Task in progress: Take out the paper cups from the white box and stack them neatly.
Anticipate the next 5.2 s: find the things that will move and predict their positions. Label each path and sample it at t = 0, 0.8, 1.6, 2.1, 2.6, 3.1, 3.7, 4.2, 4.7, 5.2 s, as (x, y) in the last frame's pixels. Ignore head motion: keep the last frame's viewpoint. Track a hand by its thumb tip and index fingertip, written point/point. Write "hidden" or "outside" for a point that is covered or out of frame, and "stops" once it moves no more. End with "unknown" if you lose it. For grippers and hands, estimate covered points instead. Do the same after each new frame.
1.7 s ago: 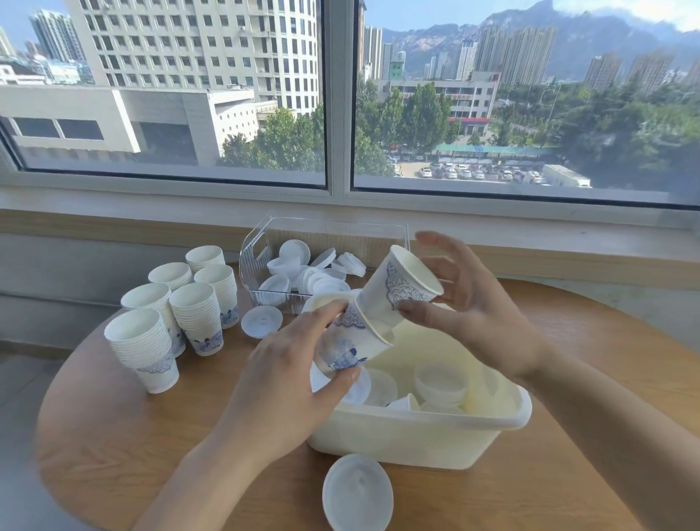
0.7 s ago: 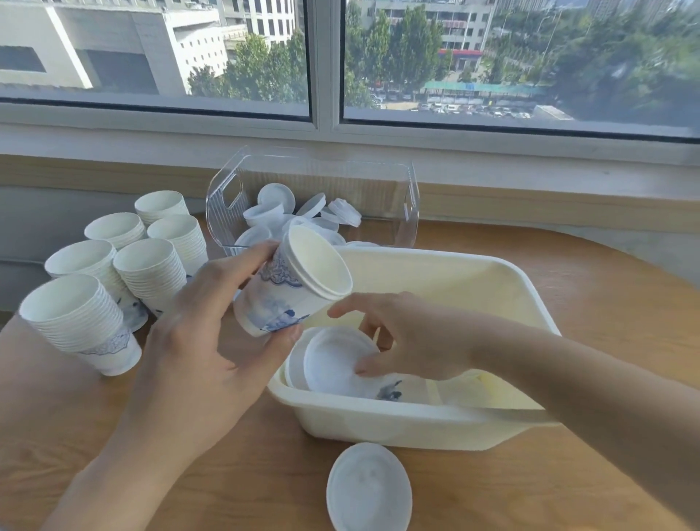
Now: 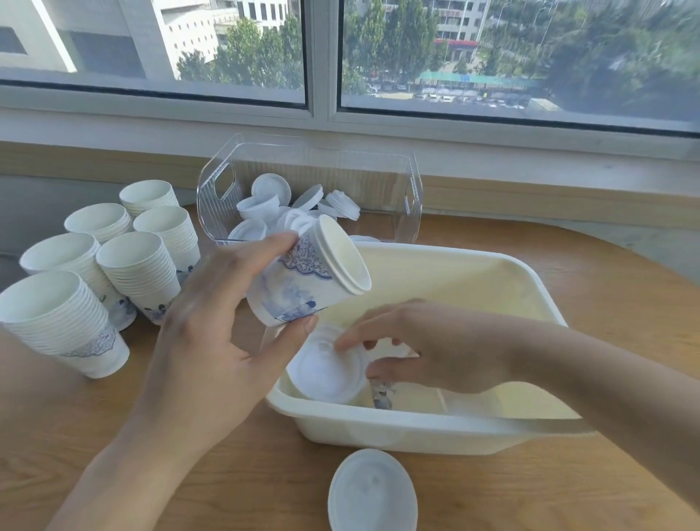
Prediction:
short stack of paper cups: (306, 274) (301, 282) (314, 304) (303, 303) (252, 269) (261, 267) (317, 250) (340, 256) (358, 297) (276, 380)
blue-patterned paper cup: (396, 394) (396, 382) (374, 259) (350, 275) hidden hidden hidden hidden hidden hidden
blue-patterned paper cup: hidden (338, 351) (338, 351) (338, 351) (338, 351) (375, 361) (432, 264) (454, 199) (417, 257) hidden
left hand: (305, 321)/(288, 245) (303, 331)/(280, 253) (323, 352)/(296, 258) (308, 358)/(286, 262) (257, 321)/(224, 239) (264, 315)/(233, 238) (312, 299)/(291, 228) (342, 305)/(324, 226) (361, 352)/(339, 253) (296, 438)/(252, 321)
right hand: (366, 364)/(334, 344) (416, 381)/(393, 353) (436, 275)/(420, 271) (362, 287)/(340, 221) (368, 314)/(346, 312) (394, 339)/(384, 345) (464, 285)/(462, 285) (507, 219)/(523, 208) (464, 289)/(448, 294) (347, 399)/(341, 252)

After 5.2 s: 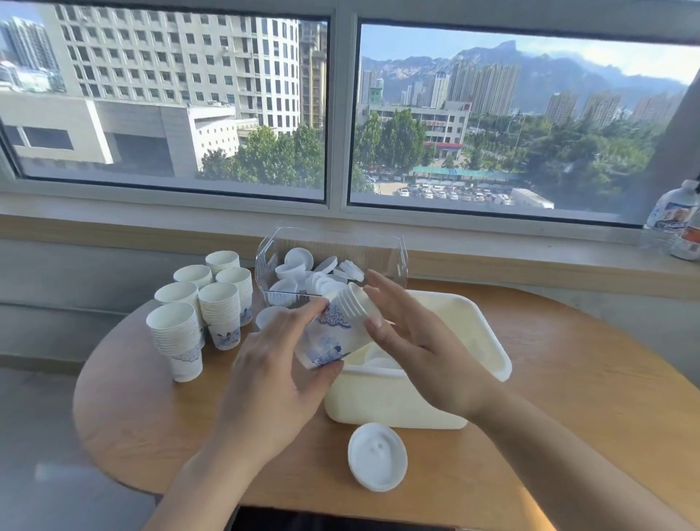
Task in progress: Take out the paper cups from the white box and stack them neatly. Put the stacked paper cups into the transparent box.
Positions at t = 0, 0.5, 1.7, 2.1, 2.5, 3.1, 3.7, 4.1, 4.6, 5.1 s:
short stack of paper cups: (336, 326) (296, 366) (356, 318) (311, 311) (276, 328) (243, 341) (239, 340) (233, 344) stops
white plastic box: (416, 361) (416, 361) (494, 314) (485, 309) stops
small white plastic lid: (270, 317) (270, 317) (270, 317) (270, 317) (270, 317) (271, 316) (334, 330) (347, 328) stops
large white plastic lid: (377, 457) (377, 457) (377, 457) (377, 457) (377, 457) (377, 457) (377, 457) (377, 457) (376, 457) (371, 355)
left hand: (340, 365)/(326, 302) (298, 407)/(272, 350) (363, 345)/(347, 309) (322, 334)/(301, 304) (283, 349)/(263, 315) (256, 359)/(233, 333) (253, 356)/(228, 329) (250, 379)/(214, 350) (321, 406)/(291, 361) (337, 362)/(316, 321)
right hand: (367, 321)/(363, 274) (333, 387)/(340, 335) (466, 318)/(455, 307) (412, 304)/(409, 285) (303, 323)/(299, 304) (283, 336)/(271, 321) (339, 345)/(335, 343) (340, 378)/(331, 365) (367, 430)/(358, 423) (378, 338)/(373, 333)

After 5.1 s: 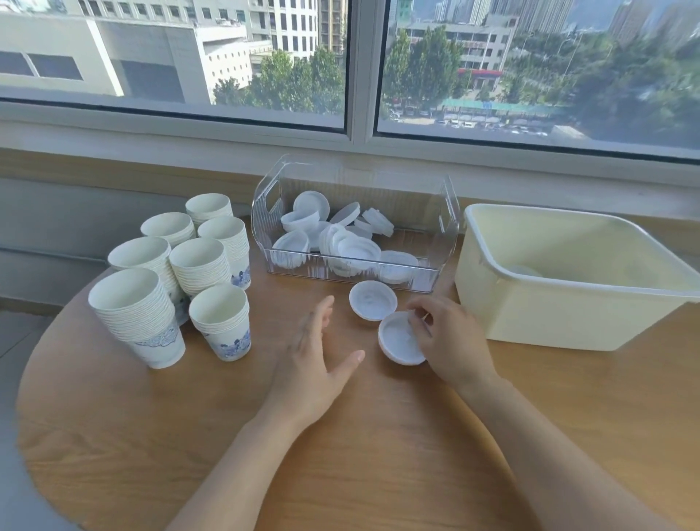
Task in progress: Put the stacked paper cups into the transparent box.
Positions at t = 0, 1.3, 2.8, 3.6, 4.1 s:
small white plastic lid: (311, 206) (311, 206) (310, 209) (386, 201) (389, 220)
left hand: (360, 352)/(331, 295) (313, 271)/(287, 238) stops
right hand: (415, 317)/(408, 310) (360, 230)/(362, 216) (316, 210)/(310, 196) (392, 204)/(397, 198) (337, 243)/(335, 251)

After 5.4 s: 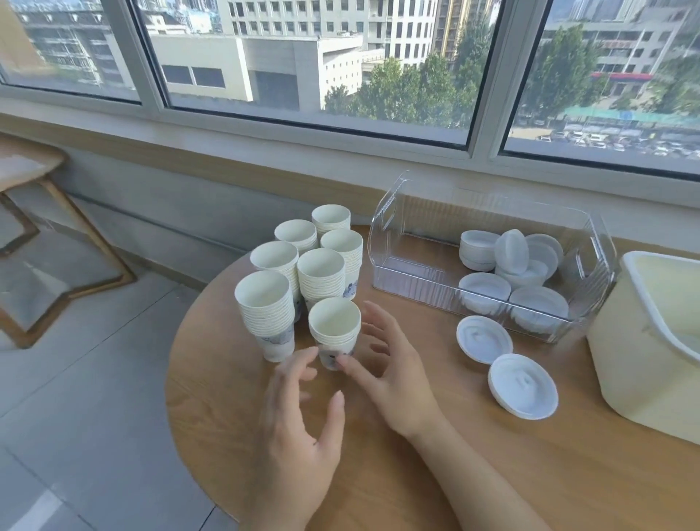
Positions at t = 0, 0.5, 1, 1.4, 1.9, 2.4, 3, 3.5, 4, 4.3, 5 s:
short stack of paper cups: (334, 332) (340, 330) (379, 266) (364, 282) hidden hidden hidden hidden hidden hidden hidden
tall stack of paper cups: (268, 315) (267, 315) (319, 342) (348, 315) (377, 290) (409, 283) (392, 291) (416, 271) (441, 220) (418, 215) (416, 206)
tall stack of paper cups: (322, 276) (322, 276) (322, 276) (322, 276) (322, 276) (322, 276) (344, 288) (351, 286) (382, 259) stops
left hand: (337, 395)/(317, 352) (297, 349)/(250, 305) (323, 373)/(300, 313) (352, 357)/(323, 297) (380, 330)/(349, 271) (351, 348)/(313, 302) (356, 322)/(328, 295) (362, 306)/(324, 264) (394, 280)/(356, 242) (399, 282)/(363, 240) (401, 284)/(365, 240)
right hand: (339, 358)/(362, 306) (334, 356)/(354, 303) (376, 297)/(417, 243) (375, 303)/(393, 255) (380, 304)/(419, 238) (401, 299)/(438, 240) (381, 303)/(401, 259) (406, 292)/(426, 248) (429, 232)/(453, 206) (416, 228)/(433, 209) (418, 231)/(436, 207)

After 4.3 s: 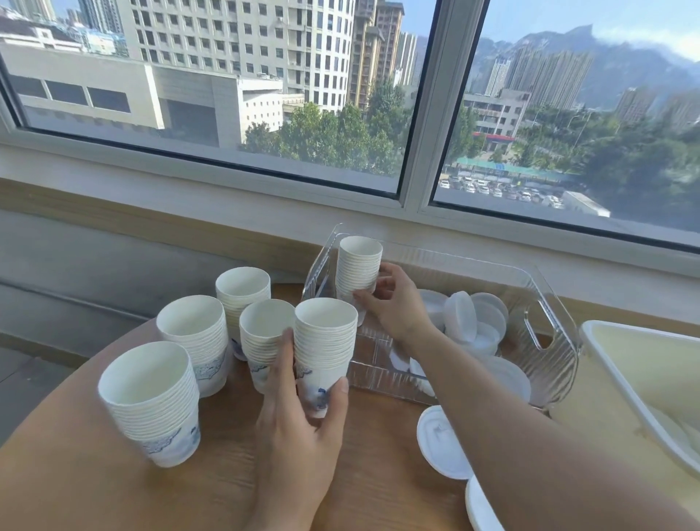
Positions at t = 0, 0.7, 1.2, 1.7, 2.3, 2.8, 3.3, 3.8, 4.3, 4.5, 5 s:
tall stack of paper cups: (357, 276) (353, 264) (330, 264) stops
tall stack of paper cups: (324, 354) (322, 353) (352, 361) (400, 282) (381, 284) (383, 281) (366, 289) stops
tall stack of paper cups: (267, 339) (267, 339) (267, 339) (267, 339) (267, 339) (267, 339) (267, 339) (257, 361) (258, 388) (268, 388) (365, 297)
tall stack of paper cups: (153, 403) (153, 403) (153, 403) (153, 403) (153, 403) (153, 403) (153, 403) (149, 406) (168, 403) (197, 405) (287, 354)
left hand: (343, 382)/(292, 326) (347, 386)/(295, 326) (373, 386)/(326, 328) (378, 380)/(326, 320) (374, 378)/(334, 331) (373, 377)/(339, 333) (290, 425)/(248, 371) (194, 437)/(95, 378) (203, 438)/(152, 397) (225, 444)/(179, 395) (311, 387)/(264, 335)
right hand: (355, 292)/(373, 268) (358, 295)/(375, 264) (358, 385)/(380, 300) (398, 290)/(435, 240) (374, 286)/(410, 250) (376, 283)/(413, 246) (292, 347)/(302, 302) (256, 379)/(286, 361) (244, 425)/(285, 335) (257, 414)/(292, 338) (352, 311)/(376, 280)

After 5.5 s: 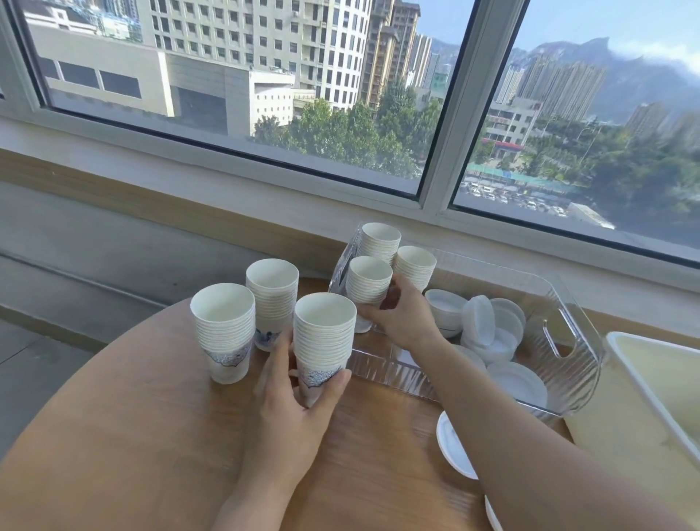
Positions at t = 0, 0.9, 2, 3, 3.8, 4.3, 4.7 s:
tall stack of paper cups: (323, 345) (376, 362) (406, 305) stops
tall stack of paper cups: (224, 332) (224, 332) (224, 332) (224, 332) (201, 338) (229, 369) (345, 317)
tall stack of paper cups: (272, 302) (272, 302) (272, 302) (272, 302) (267, 314) (326, 375) (433, 394)
left hand: (343, 377)/(302, 325) (393, 393)/(349, 327) (385, 404)/(356, 340) (251, 365)/(181, 312) (232, 361)/(176, 310) (250, 373)/(184, 309) (345, 332)/(287, 242)
right hand: (357, 308)/(376, 283) (373, 395)/(389, 329) (393, 317)/(422, 289) (270, 358)/(294, 305) (248, 350)/(275, 314) (308, 421)/(329, 376) (404, 442)/(431, 394)

